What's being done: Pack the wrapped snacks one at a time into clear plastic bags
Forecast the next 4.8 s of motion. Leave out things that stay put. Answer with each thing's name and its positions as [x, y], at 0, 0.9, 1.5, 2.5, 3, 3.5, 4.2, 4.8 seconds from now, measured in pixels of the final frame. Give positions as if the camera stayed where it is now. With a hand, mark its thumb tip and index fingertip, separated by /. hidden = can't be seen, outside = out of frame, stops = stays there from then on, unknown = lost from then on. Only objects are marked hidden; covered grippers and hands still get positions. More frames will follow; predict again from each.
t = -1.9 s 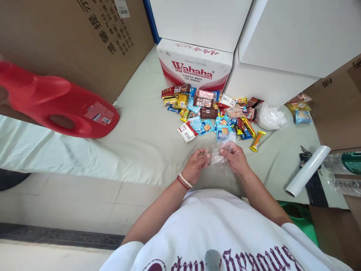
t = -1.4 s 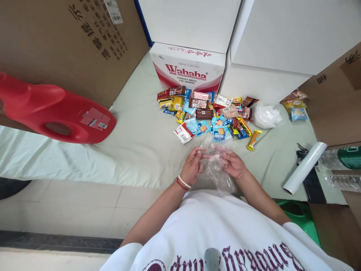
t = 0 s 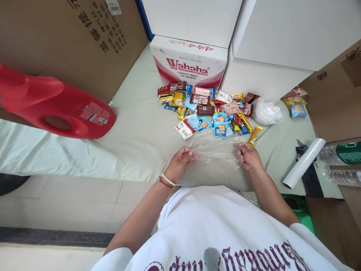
clear plastic bag: [217, 154] [213, 157] [218, 158] [208, 162] stops
brown wrapped snack bar: [205, 110] [205, 110] [205, 110] [203, 110] [214, 125] [211, 150] [211, 156] [211, 156]
brown wrapped snack bar: [200, 99] [200, 99] [200, 99] [200, 99] [200, 99] [200, 99] [200, 100] [209, 152]
left hand: [195, 153]/[192, 156] [189, 148]/[186, 154] [196, 163]/[198, 154] [193, 171]/[188, 157] [191, 166]/[183, 150] [186, 169]/[195, 155] [193, 167]/[191, 152] [192, 169]/[190, 152]
right hand: [236, 143]/[238, 146] [239, 162]/[238, 155] [246, 157]/[246, 151] [207, 116]/[206, 107] [212, 137]/[215, 123] [212, 156]/[213, 146] [203, 105]/[209, 96] [214, 160]/[211, 149]

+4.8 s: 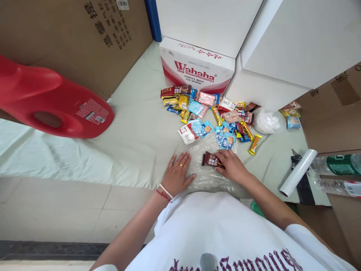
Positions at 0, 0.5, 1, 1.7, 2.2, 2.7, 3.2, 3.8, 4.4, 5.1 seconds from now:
clear plastic bag: [210, 170] [210, 170] [210, 170] [206, 169] [208, 157] [206, 155] [208, 154] [207, 157] [204, 158] [213, 156]
brown wrapped snack bar: [213, 159] [215, 160] [211, 160] [207, 160] [207, 160] [207, 160] [207, 160] [207, 160] [203, 160] [208, 158]
left hand: [194, 175]/[192, 157] [195, 181]/[192, 158] [195, 181]/[191, 158] [189, 186]/[192, 164] [184, 167]/[186, 167] [182, 156]/[180, 149] [189, 153]/[179, 139] [188, 149]/[186, 152] [191, 154]/[189, 159] [207, 163]/[211, 158]
right hand: [216, 167]/[214, 155] [219, 159]/[214, 156] [212, 168]/[211, 156] [217, 181]/[213, 161] [230, 162]/[227, 163] [215, 143]/[206, 140] [206, 137]/[206, 135] [202, 142]/[201, 145] [205, 171]/[196, 167] [220, 152]/[220, 153]

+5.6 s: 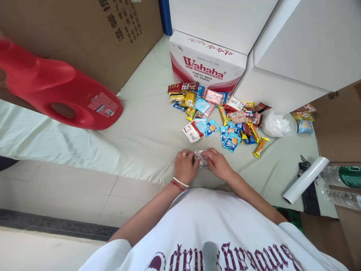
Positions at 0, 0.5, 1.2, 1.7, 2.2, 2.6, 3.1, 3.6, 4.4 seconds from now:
clear plastic bag: [201, 158] [218, 161] [222, 161] [315, 146] hidden hidden hidden hidden hidden
clear plastic bag: hidden hidden hidden hidden hidden hidden hidden [271, 121] [233, 167]
brown wrapped snack bar: [201, 158] [217, 161] [220, 161] [312, 147] hidden hidden hidden hidden hidden
bagged blue cracker packet: [305, 126] [305, 126] [305, 126] [305, 126] [305, 126] [305, 120] [305, 112] [305, 115] [305, 115]
left hand: [196, 157]/[194, 155] [215, 155]/[216, 156] [226, 171]/[223, 158] [193, 163]/[192, 160] [186, 167]/[189, 164] [184, 168]/[187, 164] [184, 167]/[188, 163] [185, 168]/[188, 165] [224, 163]/[225, 162]
right hand: [207, 157]/[200, 156] [216, 167]/[215, 155] [228, 164]/[225, 155] [318, 148]/[324, 151] unknown

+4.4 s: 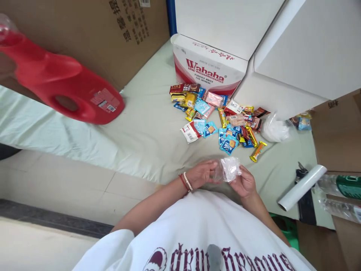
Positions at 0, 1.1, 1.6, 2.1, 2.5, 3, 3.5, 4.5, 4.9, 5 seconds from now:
clear plastic bag: [228, 169] [213, 163] [212, 161] [216, 160] [207, 160] [203, 160] [206, 162] [219, 146] [214, 149] [212, 156]
left hand: [219, 164]/[221, 163] [188, 159]/[185, 160] unknown
right hand: [235, 167]/[232, 164] [242, 155]/[243, 155] [241, 153]/[243, 154] [245, 153]/[249, 149] [201, 156]/[198, 152] [211, 153]/[211, 156] [208, 156]/[207, 156] [238, 148]/[237, 149] [246, 143]/[242, 143] [246, 147]/[233, 143]

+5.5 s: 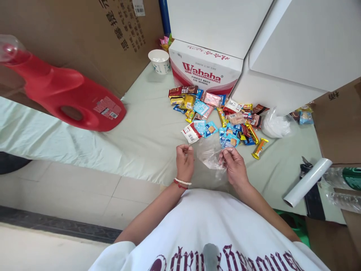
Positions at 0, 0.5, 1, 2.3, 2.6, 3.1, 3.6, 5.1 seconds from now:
clear plastic bag: [212, 158] [216, 157] [215, 157] [218, 160] [213, 165] [209, 167] [209, 169] [215, 173]
left hand: [192, 147]/[191, 150] [211, 155]/[208, 158] [210, 152]/[208, 156] [198, 152]/[197, 159] [198, 156]/[195, 163] [182, 156]/[180, 162] [191, 162]/[186, 161] [201, 163]/[198, 167]
right hand: [224, 150]/[223, 154] [226, 151]/[224, 153] [224, 147]/[224, 150] [237, 156]/[236, 157] [234, 153]/[233, 155] [237, 160]/[236, 159] [231, 158]/[230, 158] [237, 164]/[236, 160]

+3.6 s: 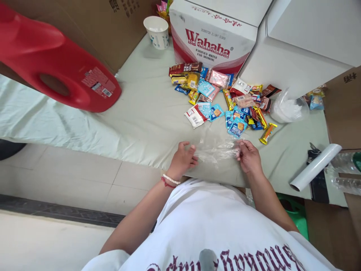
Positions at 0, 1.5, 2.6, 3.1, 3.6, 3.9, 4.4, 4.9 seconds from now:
clear plastic bag: [215, 153] [223, 156] [252, 154] [238, 152] [214, 142] [216, 151] [218, 150] [211, 153]
left hand: [197, 145]/[190, 145] [208, 145]/[204, 150] [236, 141]/[225, 163] [230, 150]/[224, 155] [192, 140]/[189, 141] [193, 134]/[190, 142] [194, 154]/[199, 145] [195, 165]/[194, 140]
right hand: [240, 141]/[238, 142] [246, 148]/[243, 145] [245, 140]/[241, 138] [241, 137]/[237, 135] [241, 127]/[243, 130] [239, 131]/[239, 134] [244, 138]/[243, 136] [231, 160]/[229, 147]

